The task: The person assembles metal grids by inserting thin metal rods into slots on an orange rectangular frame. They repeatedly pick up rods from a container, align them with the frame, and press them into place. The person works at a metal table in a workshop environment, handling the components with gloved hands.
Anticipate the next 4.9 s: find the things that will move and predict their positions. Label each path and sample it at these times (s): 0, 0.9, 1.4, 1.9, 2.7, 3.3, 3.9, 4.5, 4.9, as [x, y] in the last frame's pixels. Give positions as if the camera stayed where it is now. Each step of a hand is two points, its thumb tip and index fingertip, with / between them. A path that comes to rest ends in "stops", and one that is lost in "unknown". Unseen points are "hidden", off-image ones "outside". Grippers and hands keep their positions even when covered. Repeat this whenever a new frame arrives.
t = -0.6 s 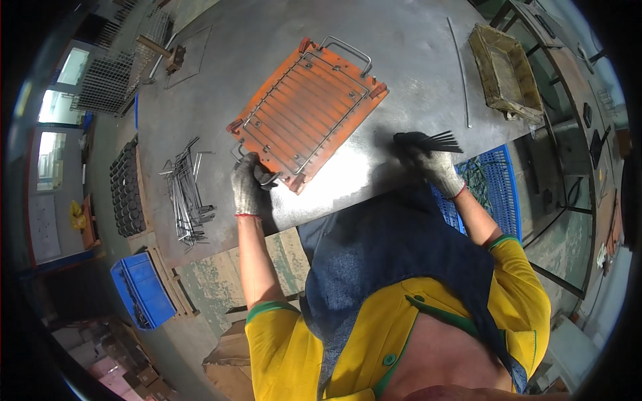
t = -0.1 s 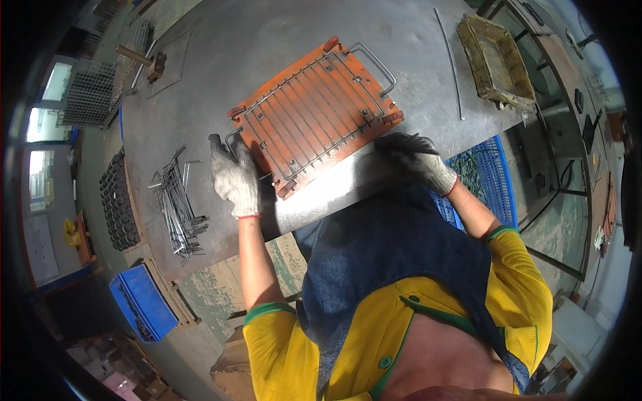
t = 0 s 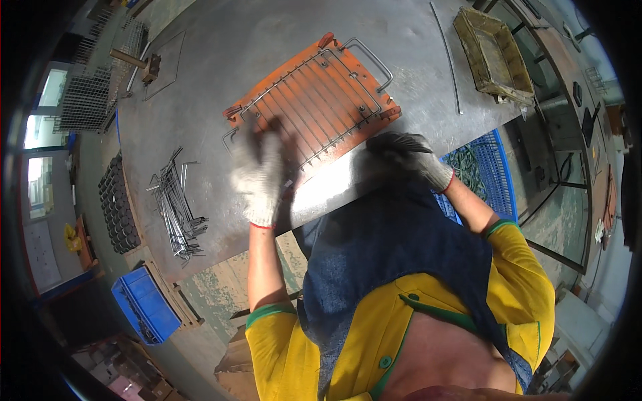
bundle of thin straight metal rods: [405, 143] [322, 94] [325, 88] [342, 102] [287, 120] [262, 143] hidden hidden hidden
left hand: [278, 138]/[260, 123] [321, 80]/[333, 83] [328, 84]/[318, 92] [347, 85]/[337, 63] [301, 143]/[299, 116] [281, 143]/[270, 119] [298, 143]/[286, 125] [190, 182]/[185, 187] [185, 193]/[182, 198]
right hand: [383, 154]/[371, 143] [344, 146]/[334, 138] [341, 132]/[332, 124] [382, 70]/[385, 58] [377, 83]/[377, 67] [382, 71]/[382, 64] stops

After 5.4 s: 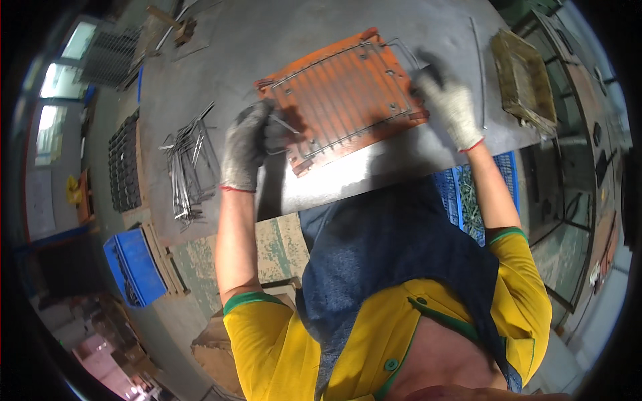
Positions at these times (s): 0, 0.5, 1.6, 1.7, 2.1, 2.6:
bent metal wire piece: [282, 123] [382, 103] hidden hidden hidden hidden
left hand: [263, 101]/[274, 101] [381, 84]/[381, 90] [392, 85]/[384, 65] [393, 85]/[384, 64] [369, 70]/[355, 57] [207, 149]/[200, 155]
right hand: [418, 83]/[423, 56] [386, 134]/[388, 121] [408, 115]/[414, 107] [414, 108]/[421, 93] [430, 103]/[427, 90] [428, 102]/[426, 90]

